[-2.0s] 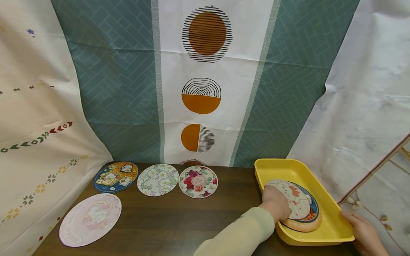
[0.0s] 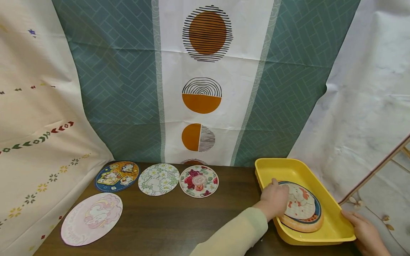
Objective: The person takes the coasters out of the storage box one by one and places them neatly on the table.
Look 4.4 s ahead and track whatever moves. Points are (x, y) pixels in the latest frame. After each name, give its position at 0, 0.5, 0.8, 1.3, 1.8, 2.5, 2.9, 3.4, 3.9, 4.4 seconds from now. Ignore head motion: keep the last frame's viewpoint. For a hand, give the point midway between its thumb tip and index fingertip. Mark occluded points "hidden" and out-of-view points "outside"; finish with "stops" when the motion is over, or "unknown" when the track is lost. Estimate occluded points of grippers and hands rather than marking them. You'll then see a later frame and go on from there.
pale pink bunny coaster: (295, 201) (295, 201) (294, 200) (293, 200) (291, 198) (291, 196) (285, 194) (278, 191) (268, 186) (262, 185)
left hand: (283, 198) (277, 186) (276, 190) (275, 191) (275, 191) (279, 187) unknown

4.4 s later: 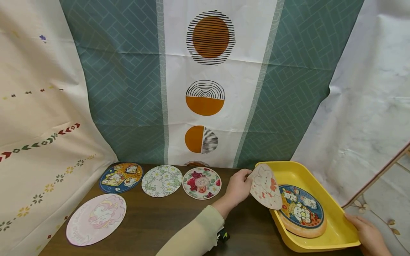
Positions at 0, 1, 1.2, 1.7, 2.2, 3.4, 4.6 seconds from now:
pale pink bunny coaster: (265, 187) (254, 188) (250, 189) (236, 196) (223, 202) (183, 216) (162, 221)
left hand: (252, 175) (237, 178) (232, 178) (220, 183) (209, 187) (172, 199) (147, 211)

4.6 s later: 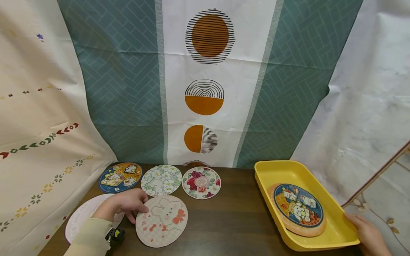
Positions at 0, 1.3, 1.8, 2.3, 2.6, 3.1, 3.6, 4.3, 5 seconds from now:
pale pink bunny coaster: (161, 221) (150, 224) stops
left hand: (146, 211) (130, 215) (128, 214) (126, 213) (126, 212) (125, 212) (125, 211) (145, 187) (171, 176)

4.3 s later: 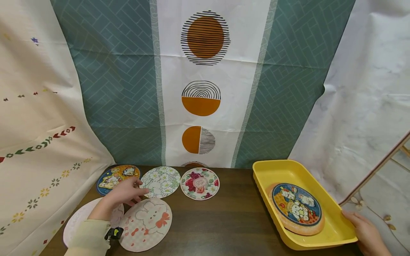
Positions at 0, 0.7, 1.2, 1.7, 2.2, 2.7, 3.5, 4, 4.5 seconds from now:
left hand: (143, 188) (169, 177) (188, 176) (209, 175) (227, 175) (244, 178) (270, 183) (279, 190) (284, 199)

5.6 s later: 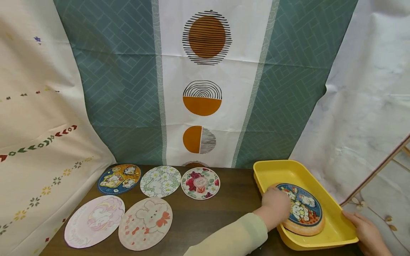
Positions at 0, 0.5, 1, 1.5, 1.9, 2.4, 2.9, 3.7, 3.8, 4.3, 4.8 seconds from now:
blue cartoon animal coaster: (297, 205) (297, 205) (297, 205) (297, 205) (297, 205) (297, 205) (298, 205) (304, 207) (306, 208) (306, 205) (303, 204)
left hand: (283, 208) (286, 213) (287, 214) (283, 217) (287, 216) (288, 215) (288, 214) (286, 209) (287, 208) (290, 198) (288, 193)

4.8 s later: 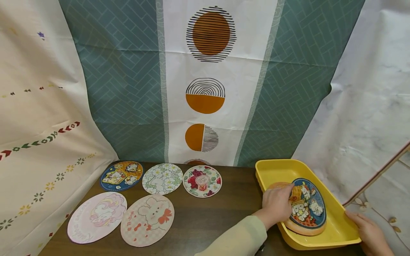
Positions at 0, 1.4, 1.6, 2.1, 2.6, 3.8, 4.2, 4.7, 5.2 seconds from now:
blue cartoon animal coaster: (306, 203) (301, 199) (299, 197) (287, 193) (276, 194) (266, 192) (263, 191) (253, 189) (240, 189)
left hand: (290, 193) (290, 191) (288, 190) (282, 186) (269, 184) (253, 186) (246, 186) (235, 184) (223, 183)

